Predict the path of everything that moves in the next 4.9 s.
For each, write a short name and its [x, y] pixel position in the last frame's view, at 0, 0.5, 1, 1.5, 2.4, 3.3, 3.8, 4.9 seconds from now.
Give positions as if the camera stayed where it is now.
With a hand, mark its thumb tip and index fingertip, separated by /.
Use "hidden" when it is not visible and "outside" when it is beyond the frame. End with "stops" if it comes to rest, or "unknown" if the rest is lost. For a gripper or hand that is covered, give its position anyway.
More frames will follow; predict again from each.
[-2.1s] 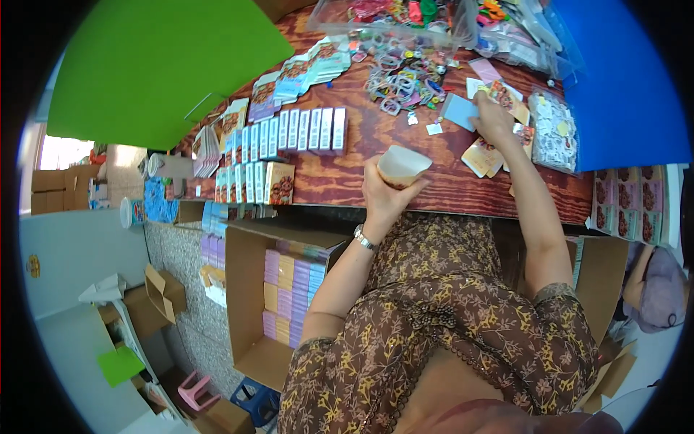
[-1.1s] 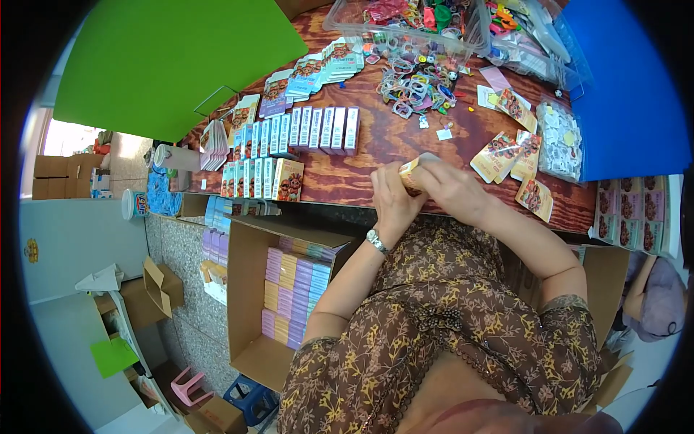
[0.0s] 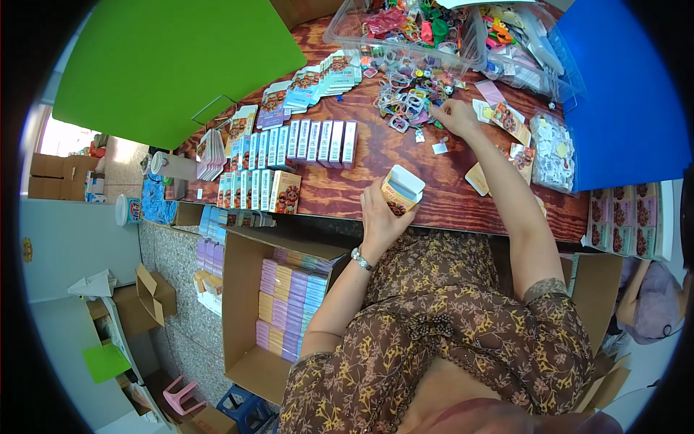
small yellow printed carton: [401, 191] [405, 187] [404, 184] [407, 181] [405, 187] [409, 188] [420, 182] [416, 180]
pale plastic clip trinket: [429, 110] [445, 102] [404, 170] [405, 163] hidden hidden hidden hidden
small yellow sticker: hidden hidden hidden hidden [556, 147] [538, 150] [550, 149] hidden
left hand: [413, 207]/[386, 176] [418, 203]/[391, 177] [424, 200]/[393, 175] [427, 197]/[396, 168] [418, 200]/[394, 169] [423, 203]/[398, 170] [430, 201]/[409, 175] [433, 196]/[394, 162]
right hand: [435, 109]/[442, 113] [457, 106]/[452, 95] [412, 166]/[394, 152] [422, 177]/[412, 164] [556, 150]/[562, 143] [533, 155]/[542, 150] [543, 150]/[548, 150] [432, 198]/[431, 181]

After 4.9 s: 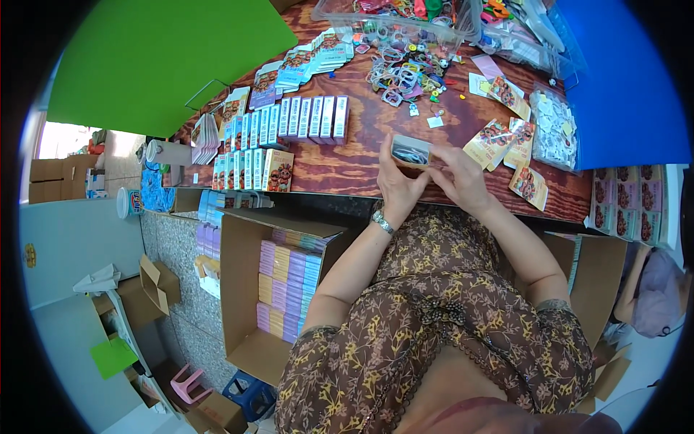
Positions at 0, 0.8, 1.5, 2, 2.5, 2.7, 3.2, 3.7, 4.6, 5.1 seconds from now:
small yellow printed carton: [411, 154] [422, 158] [420, 162] [417, 160] [419, 162] [416, 162] [341, 155] [290, 170] stops
small yellow printed carton: [510, 97] [510, 97] [510, 97] [510, 97] [510, 97] [510, 97] [510, 97] [504, 93] [434, 150] [415, 153]
left hand: [430, 171]/[388, 136] [413, 172]/[411, 159] [414, 171]/[409, 161] [413, 169]/[405, 157] [411, 174]/[415, 166] [414, 174]/[416, 164] [338, 164]/[335, 148] [281, 164]/[274, 148] [438, 174]/[414, 116] [436, 168]/[399, 145]
right hand: [428, 172]/[426, 154] [441, 159]/[433, 153] [435, 164]/[429, 156] [431, 165]/[427, 159] [437, 177]/[428, 166] [435, 177]/[423, 165] [435, 158]/[425, 149] [505, 104]/[505, 75] [449, 145]/[428, 118] [424, 169]/[414, 132]

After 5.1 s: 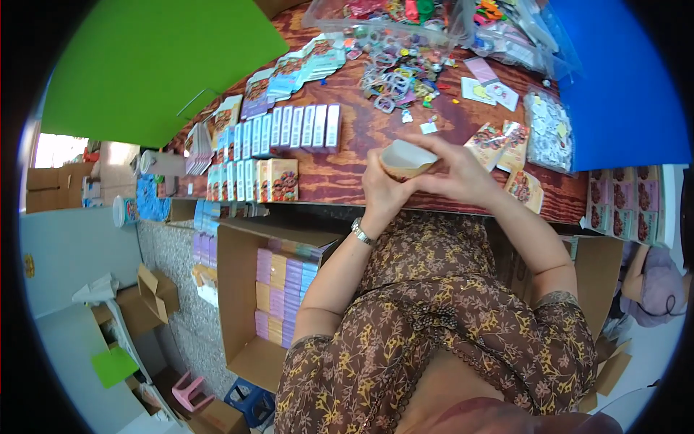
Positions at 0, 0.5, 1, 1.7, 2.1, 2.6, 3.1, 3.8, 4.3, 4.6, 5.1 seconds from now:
small yellow printed carton: [407, 162] [397, 171] [387, 166] [383, 175] [377, 170] [375, 170] [376, 168] [377, 163] [378, 164] [392, 164] [410, 163]
small yellow printed carton: [485, 144] [485, 144] [485, 144] [485, 144] [485, 144] [485, 144] [485, 144] [485, 144] [485, 144] [485, 144] [476, 157]
pink card: [479, 71] [482, 69] [465, 70] [399, 162] [391, 165] [383, 168] [384, 163] hidden hidden hidden hidden
pale plastic clip trinket: hidden hidden hidden hidden hidden [379, 82] [400, 87] [387, 147] hidden hidden hidden
left hand: [428, 176]/[391, 153] [417, 185]/[383, 161] [411, 180]/[377, 159] [401, 181]/[375, 159] [402, 182]/[374, 158] [399, 180]/[367, 157] [401, 179]/[371, 156] [411, 170]/[377, 153] [412, 174]/[373, 147] [414, 179]/[379, 147] [421, 179]/[388, 153]
right hand: [417, 179]/[406, 141] [488, 80]/[496, 71] [480, 77]/[484, 72] [423, 152]/[412, 145] [403, 177]/[390, 167] [381, 85]/[380, 74] [409, 84]/[402, 75] [394, 138]/[382, 136] [435, 118]/[422, 107] [512, 95]/[508, 86] [481, 158]/[463, 134]

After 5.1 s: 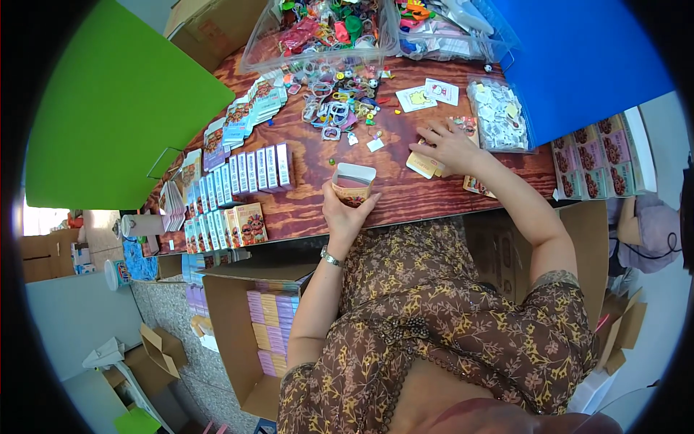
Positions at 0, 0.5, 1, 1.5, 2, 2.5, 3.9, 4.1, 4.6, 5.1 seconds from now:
small yellow printed carton: [352, 186] [354, 193] [358, 193] [360, 192] [361, 192] [360, 193] [362, 189] [382, 178] [377, 182] [356, 187]
small yellow printed carton: [427, 161] [411, 125] stops
small yellow sticker: hidden hidden hidden hidden [501, 98] [508, 106] [498, 114] [466, 115] hidden hidden
left hand: [378, 194]/[342, 177] [377, 202]/[344, 184] [380, 203]/[347, 182] [380, 203]/[349, 184] [381, 203]/[350, 183] [378, 205]/[347, 181] [382, 202]/[351, 179] [397, 194]/[367, 173] [397, 193]/[367, 176] [384, 193]/[336, 180]
right hand: [436, 159]/[413, 141] [457, 103]/[453, 87] [484, 104]/[489, 99] [477, 94]/[482, 89] [493, 101]/[496, 98] [510, 109]/[509, 102] [505, 116]/[506, 110] [472, 119]/[468, 111] [385, 182]/[367, 173] [370, 180]/[354, 177]

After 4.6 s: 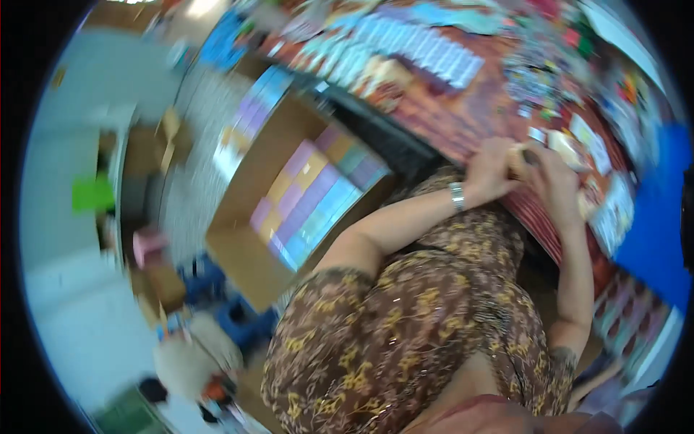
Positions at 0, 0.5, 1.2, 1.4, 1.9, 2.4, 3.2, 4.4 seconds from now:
small yellow printed carton: [522, 161] [493, 147] [501, 141] [504, 142] [509, 146] [510, 155] [514, 152] [508, 150]
left hand: [520, 183]/[515, 148] [514, 173]/[495, 126] [509, 170]/[489, 114] [510, 171]/[491, 116] [497, 167]/[495, 128] [493, 166]/[500, 148] [494, 158]/[501, 148] [492, 154]/[499, 144]
right hand: [532, 167]/[529, 147] [527, 154]/[522, 140] [512, 164]/[524, 148] [510, 165]/[524, 151] [513, 168]/[524, 154] [516, 172]/[521, 159] [524, 162]/[527, 149] [513, 170]/[510, 155]

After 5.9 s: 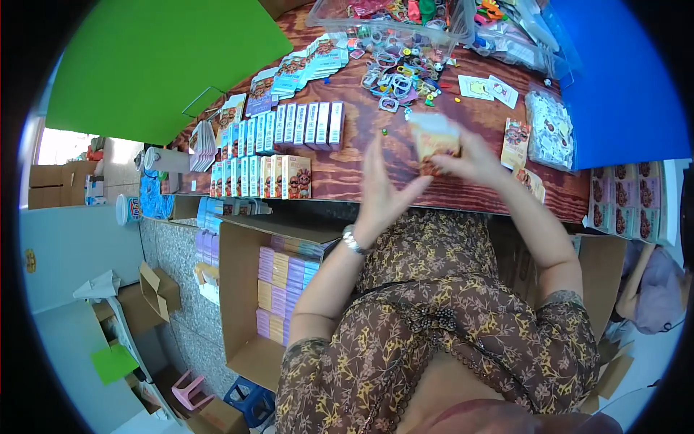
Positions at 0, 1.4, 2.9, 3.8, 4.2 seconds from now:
small yellow printed carton: [436, 143] [398, 176] [395, 160] stops
yellow ring trinket: hidden [421, 88] [417, 135] [435, 133] [435, 133]
left hand: [425, 181]/[376, 133] [424, 188]/[392, 164] [410, 171]/[380, 150] [411, 183]/[384, 154] [408, 175]/[383, 150]
right hand: [432, 160]/[432, 128] [422, 79]/[417, 69] [414, 119]/[405, 114] [496, 107]/[502, 80] [496, 105]/[497, 82]

